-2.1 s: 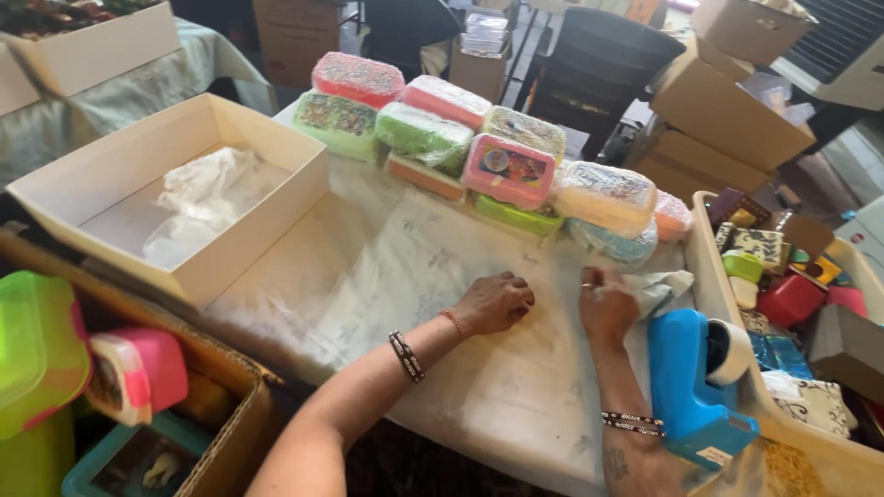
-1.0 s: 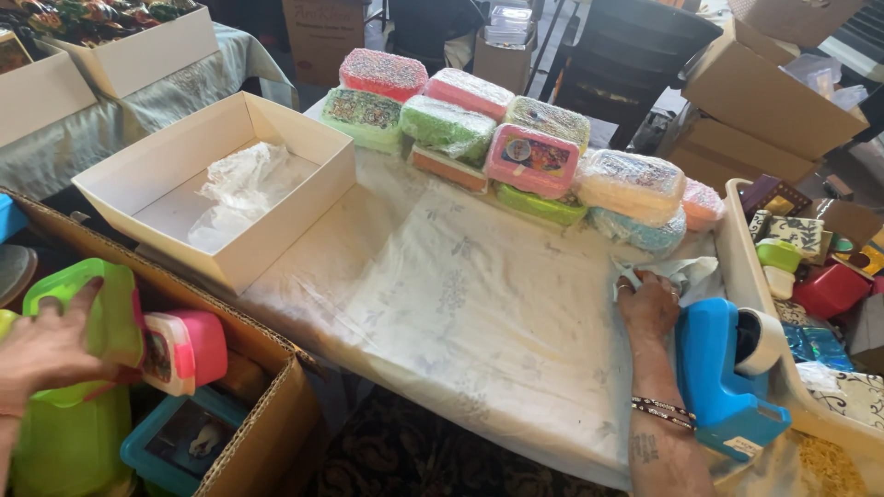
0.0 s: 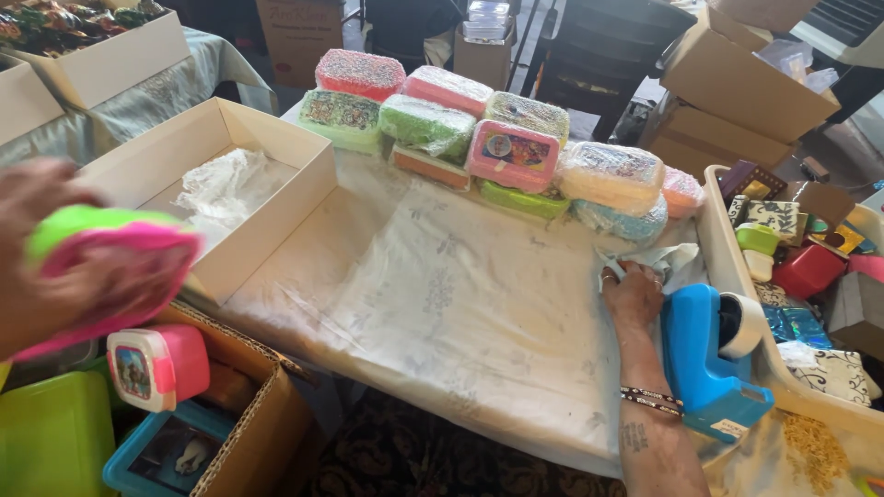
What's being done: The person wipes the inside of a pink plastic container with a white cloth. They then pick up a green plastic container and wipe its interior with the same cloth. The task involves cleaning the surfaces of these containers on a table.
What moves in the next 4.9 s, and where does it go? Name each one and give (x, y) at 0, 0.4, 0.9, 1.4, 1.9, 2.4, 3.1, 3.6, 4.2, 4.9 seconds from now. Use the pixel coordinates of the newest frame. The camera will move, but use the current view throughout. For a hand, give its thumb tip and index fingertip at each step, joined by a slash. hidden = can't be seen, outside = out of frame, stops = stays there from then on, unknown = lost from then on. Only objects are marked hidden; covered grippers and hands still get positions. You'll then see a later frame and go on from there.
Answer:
green lunch box with pink picture lid: (295, 307) (486, 278) (510, 262) (520, 240) (552, 198) (522, 225) (529, 250) (552, 261) (557, 251) (553, 242)
white wiping cloth: (652, 264) (654, 263) (655, 267) (582, 243) (614, 247) (578, 255) (547, 263) (589, 266) (531, 249) (550, 240)
right hand: (607, 270)/(621, 262) (609, 270)/(623, 263) (618, 274)/(626, 267) (601, 247)/(607, 239) (652, 247)/(659, 234) (590, 259)/(587, 246) (548, 265)/(555, 256) (599, 261)/(598, 249) (535, 260)/(540, 237) (527, 273)/(534, 233)

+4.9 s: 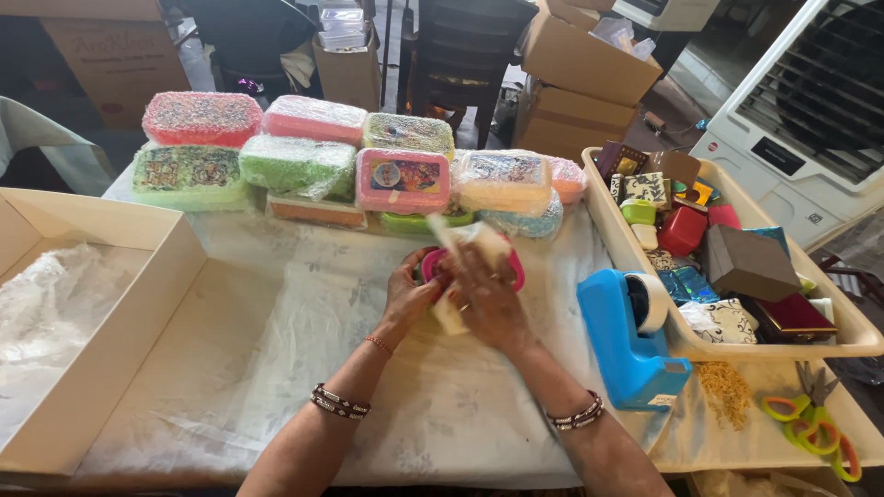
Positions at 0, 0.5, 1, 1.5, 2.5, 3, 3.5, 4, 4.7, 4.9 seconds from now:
green lunch box with pink picture lid: (472, 273) (485, 275) (483, 286) (500, 267) (480, 283) (479, 284) (478, 278) (464, 268) (452, 274) (444, 281)
white wiping cloth: (467, 260) (464, 245) (520, 245) (443, 261) (491, 243) (499, 248) (516, 239) (477, 253) (477, 249) (469, 256)
left hand: (449, 273)/(442, 250) (463, 300)/(451, 252) (470, 307)/(444, 238) (466, 306)/(454, 267) (480, 310)/(464, 267) (476, 309)/(465, 267) (461, 296)/(454, 265) (448, 270)/(436, 244) (439, 276)/(427, 246) (427, 277)/(418, 252)
right hand: (452, 297)/(449, 255) (465, 284)/(461, 254) (520, 251)/(517, 246) (455, 301)/(443, 277) (514, 256)/(513, 247) (535, 249)/(533, 248) (533, 254)/(518, 248) (492, 271)/(498, 258) (464, 276)/(467, 245) (456, 284)/(458, 257)

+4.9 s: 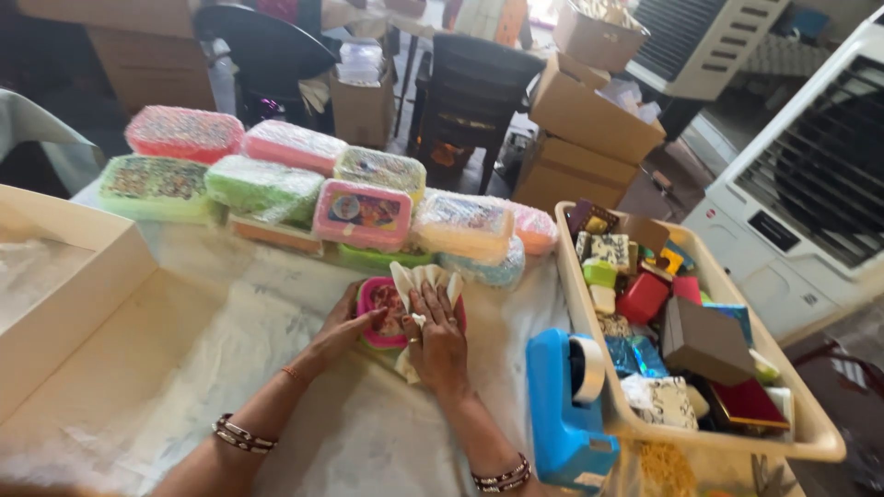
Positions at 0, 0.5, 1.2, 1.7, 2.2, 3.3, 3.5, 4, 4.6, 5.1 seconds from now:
green lunch box with pink picture lid: (402, 313) (410, 306) (423, 305) (419, 308) (421, 311) (409, 294) (408, 288) (413, 312) (428, 303) (433, 325)
white wiping cloth: (424, 290) (434, 289) (458, 285) (446, 279) (453, 282) (465, 336) (454, 333) (452, 348) (480, 311) (405, 285)
left hand: (383, 309)/(379, 282) (398, 305)/(391, 280) (408, 311)/(391, 279) (409, 316)/(391, 279) (406, 325)/(392, 281) (378, 287)/(377, 273) (377, 282)/(373, 272) (398, 302)/(376, 270) (392, 294)/(370, 265) (405, 314)/(401, 281)
right hand: (408, 318)/(414, 290) (424, 311)/(426, 288) (455, 297)/(453, 281) (441, 304)/(444, 280) (449, 308)/(448, 273) (471, 289)/(453, 285) (462, 291)/(449, 282) (453, 297)/(440, 291) (477, 287)/(473, 282) (403, 331)/(405, 302)

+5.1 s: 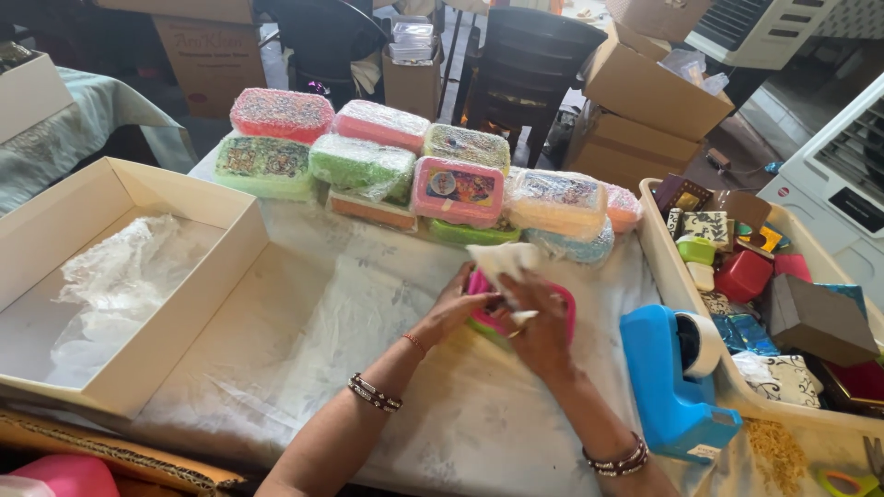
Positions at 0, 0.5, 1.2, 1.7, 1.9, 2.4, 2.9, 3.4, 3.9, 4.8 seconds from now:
green lunch box with pink picture lid: (518, 306) (516, 308) (535, 301) (529, 307) (520, 298) (521, 300) (529, 312) (485, 276) (517, 304) (517, 302)
white wiping cloth: (504, 265) (551, 296) (483, 284) (571, 306) (571, 312) (581, 310) (574, 317) (528, 336) (560, 311) (564, 296)
left hand: (492, 294)/(485, 263) (505, 306)/(490, 273) (504, 318)/(503, 278) (508, 322)/(508, 276) (487, 300)/(490, 265) (484, 277)/(489, 272) (504, 298)/(493, 274) (472, 266)/(438, 231) (495, 295)/(475, 261) (507, 311)/(491, 264)
right hand: (501, 310)/(504, 281) (550, 277)/(550, 274) (492, 311)/(486, 282) (582, 274)/(570, 271) (578, 278)/(564, 270) (584, 268)/(548, 269) (569, 272)/(544, 269) (513, 301)/(511, 273) (553, 284)/(553, 278) (572, 276)/(569, 271)

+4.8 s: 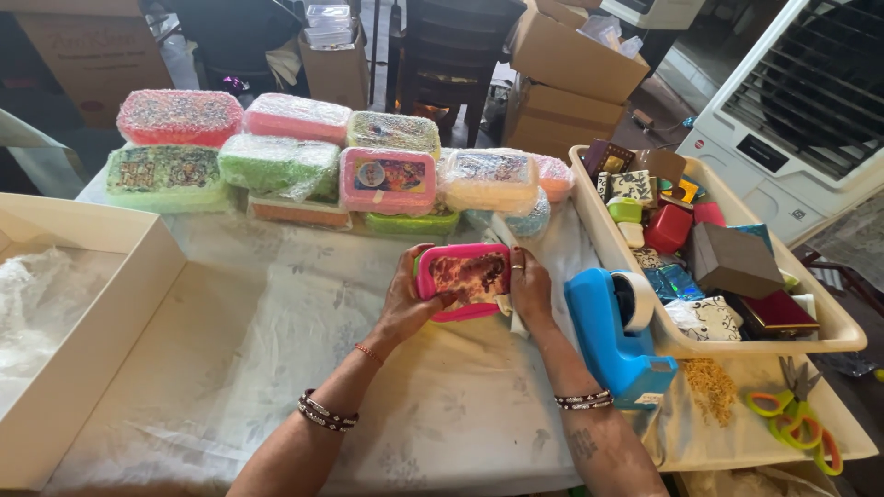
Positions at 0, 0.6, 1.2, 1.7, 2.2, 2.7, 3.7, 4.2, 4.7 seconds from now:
green lunch box with pink picture lid: (464, 282) (454, 295) (493, 289) (473, 300) (457, 272) (457, 280) (424, 256) (463, 282) (490, 275)
white wiping cloth: (510, 269) (460, 245) (427, 279) (482, 249) (502, 252) (494, 252) (460, 263) (506, 245) (415, 309)
left hand: (454, 293)/(433, 248) (443, 299)/(442, 264) (461, 305)/(452, 272) (458, 308)/(457, 267) (426, 267)/(425, 254) (419, 266)/(423, 255) (418, 260)/(374, 231) (435, 276)/(413, 236) (450, 293)/(456, 262)
right hand: (515, 249)/(511, 244) (452, 290)/(446, 248) (440, 315)/(435, 284) (502, 249)/(500, 248) (516, 249)/(501, 245) (517, 247)/(489, 251) (455, 284)/(458, 258) (507, 252)/(501, 244) (438, 333)/(418, 285)

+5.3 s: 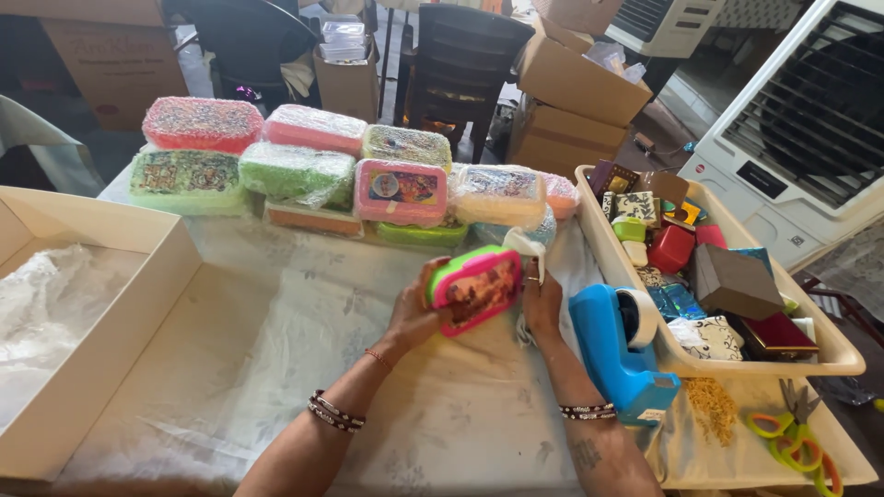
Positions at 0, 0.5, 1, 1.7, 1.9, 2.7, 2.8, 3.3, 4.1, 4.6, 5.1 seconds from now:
green lunch box with pink picture lid: (474, 289) (439, 257) (435, 264) (466, 297) (494, 294) (444, 258) (439, 257) (443, 263) (470, 301) (484, 302) (479, 298)
white wiping cloth: (526, 261) (443, 309) (467, 307) (493, 274) (429, 307) (506, 262) (488, 282) (497, 284) (489, 260) (477, 273) (511, 249)
left hand: (462, 309)/(448, 257) (432, 275)/(403, 249) (426, 276)/(397, 246) (455, 305)/(446, 263) (461, 312)/(460, 279) (435, 273)/(411, 245) (431, 271)/(403, 244) (436, 276)/(407, 248) (461, 304)/(453, 277) (463, 317)/(458, 274) (461, 311)/(452, 269)
right hand: (532, 262)/(526, 268) (464, 307)/(467, 294) (462, 334)/(471, 283) (501, 277)/(513, 249) (438, 324)/(434, 286) (517, 264)/(514, 264) (500, 275)/(502, 272) (500, 289)/(501, 271) (499, 274)/(492, 249) (483, 289)/(485, 262) (515, 262)/(514, 245)

